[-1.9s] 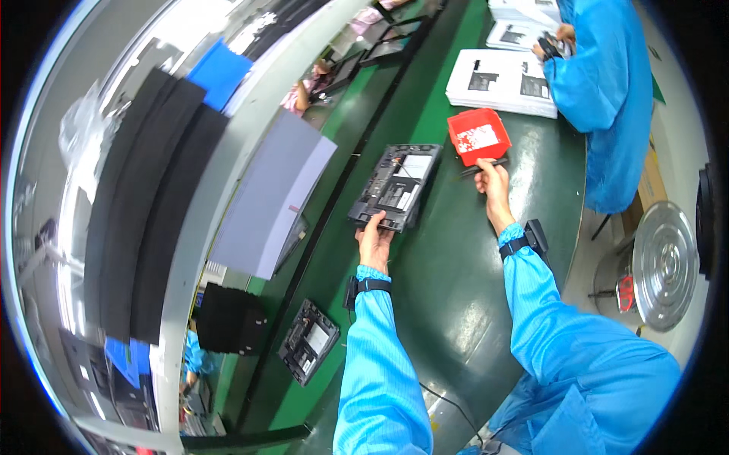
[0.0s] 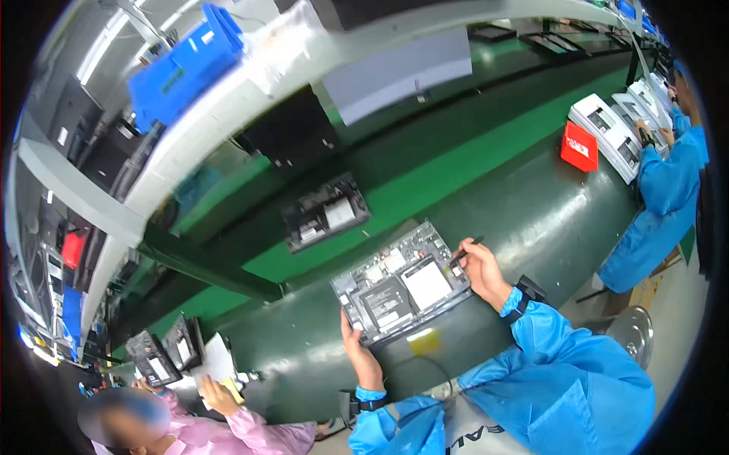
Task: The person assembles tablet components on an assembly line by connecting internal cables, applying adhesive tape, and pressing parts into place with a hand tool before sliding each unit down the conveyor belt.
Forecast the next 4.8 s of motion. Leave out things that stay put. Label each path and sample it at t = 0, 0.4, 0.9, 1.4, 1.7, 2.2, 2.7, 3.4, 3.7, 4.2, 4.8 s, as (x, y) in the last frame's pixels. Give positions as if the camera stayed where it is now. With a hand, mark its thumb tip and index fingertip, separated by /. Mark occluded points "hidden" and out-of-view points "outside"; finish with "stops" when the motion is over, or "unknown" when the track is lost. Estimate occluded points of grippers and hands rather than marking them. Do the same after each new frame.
open tablet with exposed battery and circuit board: (400, 284) (408, 291) (408, 293) (442, 280) stops
black tweezers: (466, 250) (479, 261) (465, 248) (475, 239) (443, 233) (430, 247) (432, 251) (466, 227) (476, 269) (446, 280) (443, 285)
small piece of yellow tape: hidden (462, 277) (442, 269) (447, 262) (439, 266) (443, 279) (441, 286) (442, 277) (442, 277) hidden hidden
left hand: (355, 329)/(344, 309) (311, 445)/(314, 429) (343, 326)/(332, 309) (398, 336)/(381, 321) (442, 298)/(431, 279) (443, 307)/(447, 288) (444, 305)/(448, 287) (437, 280)/(434, 270) (423, 313)/(418, 302) (429, 316)/(424, 304) (434, 315)/(429, 303)
right hand: (462, 242)/(459, 245) (481, 252)/(476, 255) (464, 240)/(460, 242) (469, 242)/(464, 240) (441, 239)/(437, 214) (428, 253)/(428, 238) (429, 253)/(431, 239) (461, 229)/(466, 220) (474, 270)/(480, 263) (452, 284)/(452, 275) (445, 290)/(445, 281)

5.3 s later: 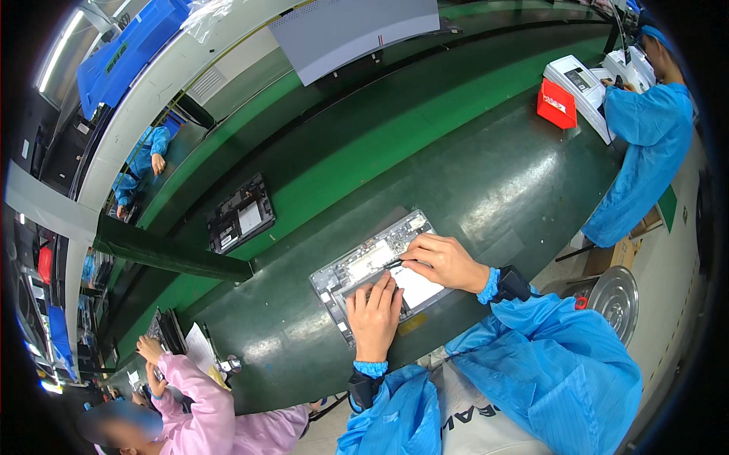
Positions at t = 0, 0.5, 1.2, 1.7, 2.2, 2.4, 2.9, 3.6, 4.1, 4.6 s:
black tweezers: (402, 262) (405, 261) (405, 247) stops
right hand: (408, 266)/(407, 258) (409, 265)/(408, 257) (409, 251)/(413, 244) (410, 249)/(416, 243) (404, 251)/(411, 245) stops

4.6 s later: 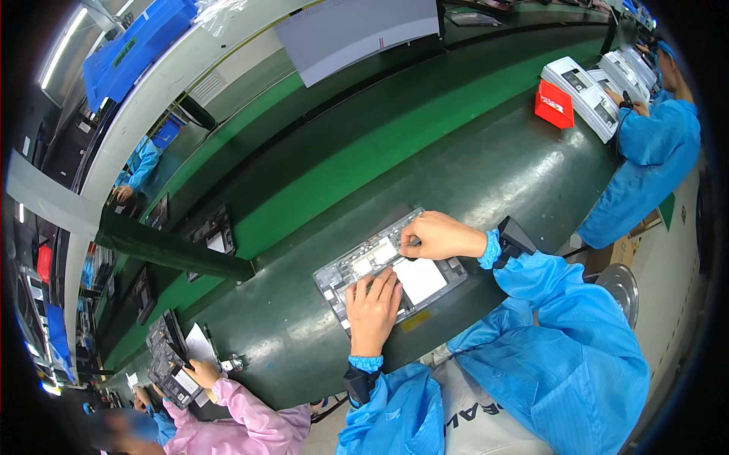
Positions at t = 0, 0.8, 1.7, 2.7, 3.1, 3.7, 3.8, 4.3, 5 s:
open tablet with exposed battery and circuit board: (388, 273) (388, 273) (388, 273) (377, 268) (383, 255) stops
black tweezers: (411, 243) (395, 253) (406, 277) (437, 230) (458, 238) (455, 341) (458, 340) (447, 282) (451, 303)
left hand: (397, 287)/(394, 275) (396, 293)/(392, 278) (409, 340)/(411, 332) (388, 325)/(323, 316) (386, 323)/(328, 318) (434, 347)/(433, 346) (438, 346)/(437, 341) (436, 340)/(430, 320) (441, 338)/(435, 317)
right hand: (405, 250)/(410, 247) (395, 263)/(387, 249) (409, 268)/(392, 260) (428, 234)/(430, 223) (447, 243)/(452, 224) (453, 352)/(449, 341) (452, 351)/(448, 342) (438, 292)/(435, 289) (440, 310)/(439, 303)

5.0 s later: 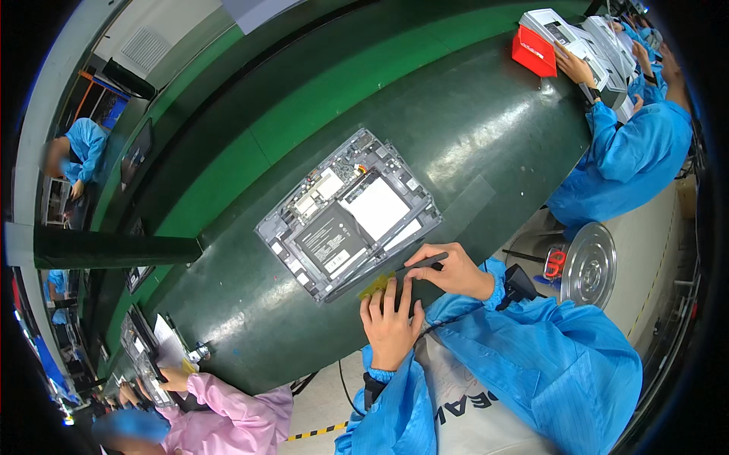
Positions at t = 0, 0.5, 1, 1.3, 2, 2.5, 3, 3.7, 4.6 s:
open tablet with exposed battery and circuit board: (343, 213) (343, 213) (343, 213) (343, 213) (343, 213) (324, 172) (223, 120) stops
black tweezers: (425, 263) (444, 250) (401, 204) (395, 209) (435, 166) (438, 160) (461, 195) (390, 189) (382, 195)
small piece of yellow tape: (391, 276) (394, 260) (358, 226) (355, 228) (359, 228) hidden hidden hidden hidden
left hand: (416, 303)/(407, 280) (410, 303)/(406, 278) (376, 269)/(365, 240) (374, 264)/(366, 239) (327, 263)/(278, 249) (252, 214)/(246, 200) (277, 176)/(278, 172) (365, 240)/(360, 219) (369, 238)/(361, 218)
right hand: (413, 271)/(410, 263) (422, 261)/(424, 248) (390, 220)/(387, 206) (386, 223)/(381, 210) (421, 171)/(419, 175) (423, 165)/(412, 169) (444, 204)/(440, 197) (386, 198)/(378, 187) (384, 201)/(377, 191)

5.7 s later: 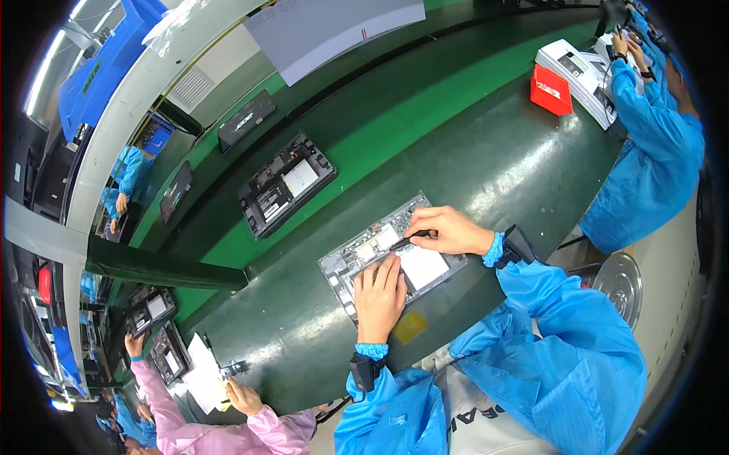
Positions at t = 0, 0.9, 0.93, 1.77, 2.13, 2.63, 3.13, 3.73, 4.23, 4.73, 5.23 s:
black tweezers: (412, 237) (411, 238) (411, 238) (410, 236) (412, 233) (410, 229) (411, 228) (407, 226) (407, 220) (393, 226) (405, 256)
right hand: (416, 241)/(410, 235) (415, 241)/(409, 235) (415, 241)/(409, 235) (410, 242)/(412, 235) (409, 238)/(413, 231) (404, 239)/(411, 231) (404, 238)/(412, 232) (402, 238)/(408, 233) (397, 233)/(402, 223) (391, 243)/(389, 222) (411, 256)/(392, 245)

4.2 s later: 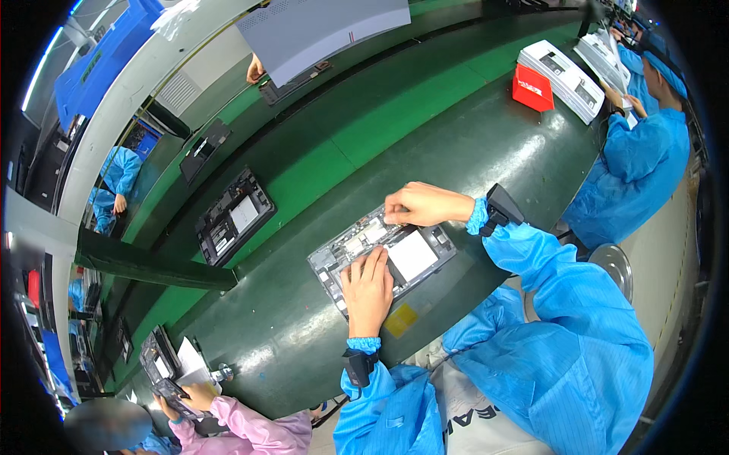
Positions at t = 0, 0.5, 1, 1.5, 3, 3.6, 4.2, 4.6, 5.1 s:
black tweezers: (398, 213) (384, 220) (396, 249) (396, 249) (433, 297) (450, 247) (423, 246) (421, 248) (463, 241)
small piece of yellow tape: hidden hidden hidden hidden (408, 310) (412, 266) (392, 268) (394, 269) hidden
right hand: (388, 225)/(392, 216) (382, 236)/(379, 217) (402, 249)/(383, 238) (405, 249)/(382, 237) (425, 304)/(419, 295) (441, 258)/(438, 247) (417, 260)/(414, 247) (416, 262)/(413, 250) (459, 242)/(456, 242)

